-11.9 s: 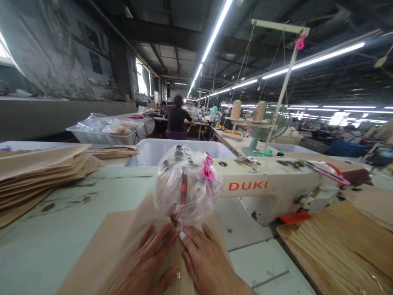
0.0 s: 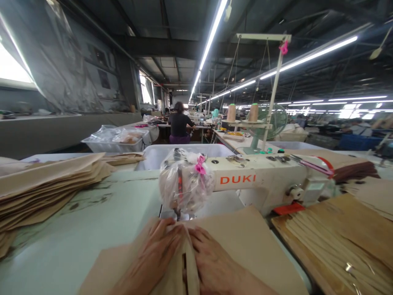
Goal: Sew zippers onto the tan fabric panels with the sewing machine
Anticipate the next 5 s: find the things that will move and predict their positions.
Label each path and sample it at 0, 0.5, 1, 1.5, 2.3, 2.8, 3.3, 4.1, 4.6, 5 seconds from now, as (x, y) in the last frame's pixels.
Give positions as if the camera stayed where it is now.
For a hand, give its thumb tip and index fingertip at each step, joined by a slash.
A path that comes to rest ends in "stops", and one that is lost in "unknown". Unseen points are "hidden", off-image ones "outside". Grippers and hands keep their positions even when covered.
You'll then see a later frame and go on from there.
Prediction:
tan fabric panel with zipper: (138, 266) (139, 265) (140, 270) outside outside outside (134, 267) (141, 237) (131, 280) outside
tan fabric panel: (243, 254) (242, 256) (235, 254) (236, 271) (236, 272) (236, 273) (234, 249) (226, 230) (240, 254) (248, 276)
left hand: (178, 241)/(184, 229) (171, 283)/(177, 251) (175, 237)/(178, 224) (170, 237)/(173, 224) (169, 255)/(178, 234) (169, 257)/(179, 238) (174, 265)/(179, 233) (176, 251)/(180, 222) outside/(170, 270) outside
right hand: (189, 274)/(175, 245) (193, 284)/(175, 258) (189, 267)/(175, 245) (183, 266)/(181, 245) (185, 260)/(179, 244) (185, 262)/(180, 250) (187, 242)/(178, 231) (188, 235)/(177, 222) (209, 277)/(207, 291) outside

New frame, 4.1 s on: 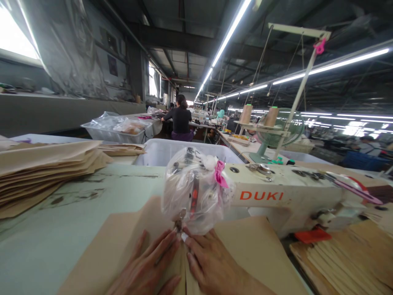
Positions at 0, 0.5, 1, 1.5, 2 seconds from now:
tan fabric panel with zipper: (132, 258) outside outside hidden outside
tan fabric panel: (239, 258) outside outside outside outside
left hand: (174, 278)/(183, 242) outside unknown
right hand: (191, 258)/(179, 238) outside unknown

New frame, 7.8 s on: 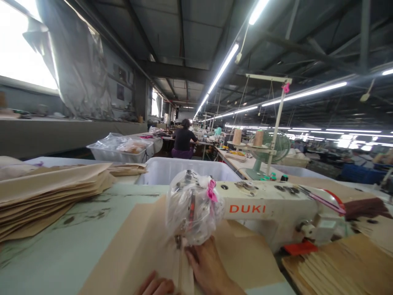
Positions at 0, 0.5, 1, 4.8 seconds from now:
tan fabric panel: (236, 258) (228, 249) (225, 245) hidden
right hand: (190, 255)/(184, 238) (191, 255)/(180, 235) (193, 264)/(179, 261) unknown

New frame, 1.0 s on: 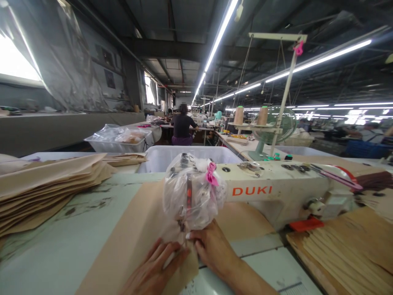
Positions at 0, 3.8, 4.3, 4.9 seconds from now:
tan fabric panel: (230, 225) hidden hidden (216, 245)

